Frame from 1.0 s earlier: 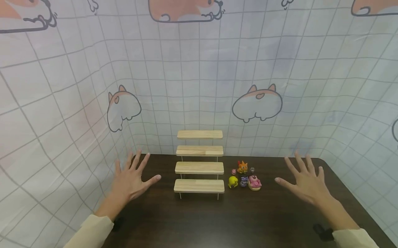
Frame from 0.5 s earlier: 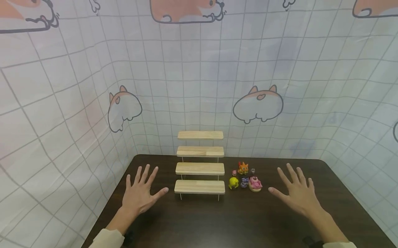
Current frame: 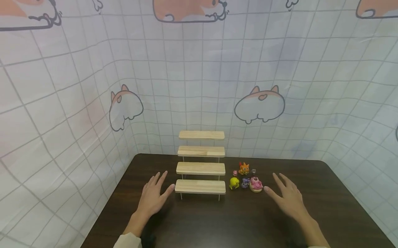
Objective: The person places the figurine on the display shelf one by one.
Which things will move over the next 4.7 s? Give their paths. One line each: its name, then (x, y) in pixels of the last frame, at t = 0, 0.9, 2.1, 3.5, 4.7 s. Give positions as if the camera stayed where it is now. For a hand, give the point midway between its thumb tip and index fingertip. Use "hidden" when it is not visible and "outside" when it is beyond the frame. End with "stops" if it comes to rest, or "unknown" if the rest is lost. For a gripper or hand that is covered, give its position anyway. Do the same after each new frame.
left hand: (171, 176) (174, 175) (178, 178) stops
right hand: (266, 178) (259, 178) (252, 179) (254, 182) (257, 178)

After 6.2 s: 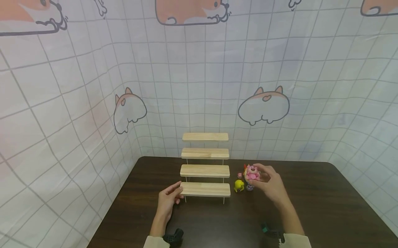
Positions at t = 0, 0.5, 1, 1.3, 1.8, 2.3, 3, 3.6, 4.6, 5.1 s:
pink bear figurine: (252, 174) (232, 176) (219, 179) (213, 179) (204, 172) (197, 168) (191, 167) stops
right hand: (248, 170) (228, 174) (216, 176) (209, 175) (202, 170) (194, 165) (190, 165) (189, 165) (188, 163) (193, 164)

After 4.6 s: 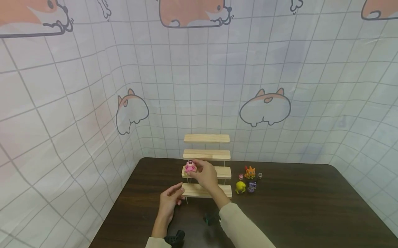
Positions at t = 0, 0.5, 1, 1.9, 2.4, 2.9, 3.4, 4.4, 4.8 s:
right hand: (190, 165) (195, 165) (211, 173) (248, 170) (255, 171) (253, 176) stops

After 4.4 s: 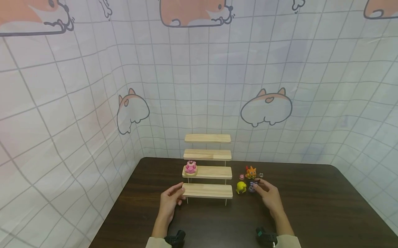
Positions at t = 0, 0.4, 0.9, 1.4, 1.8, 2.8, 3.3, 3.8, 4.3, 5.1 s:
purple and black figurine: (253, 186) (253, 185) (254, 183) (253, 179) (251, 176) (234, 175) (223, 176) (216, 174) (210, 170) (210, 167)
right hand: (252, 180) (252, 178) (253, 176) (253, 172) (251, 169) (233, 169) (222, 170) (215, 169) (209, 165) (210, 161)

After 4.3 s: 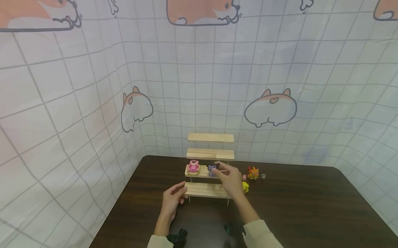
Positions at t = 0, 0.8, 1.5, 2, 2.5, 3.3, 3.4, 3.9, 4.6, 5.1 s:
right hand: (212, 164) (213, 161) (212, 161) (214, 162) (228, 171) (248, 172) (249, 174) (244, 179) (241, 181) (240, 182)

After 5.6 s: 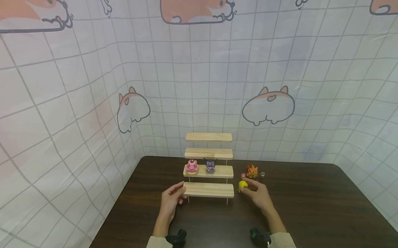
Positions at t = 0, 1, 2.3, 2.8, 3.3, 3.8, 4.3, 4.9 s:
yellow figurine: (243, 185) (245, 179) (237, 173) (230, 170) (226, 166) stops
right hand: (239, 181) (241, 175) (233, 169) (227, 166) (224, 162) stops

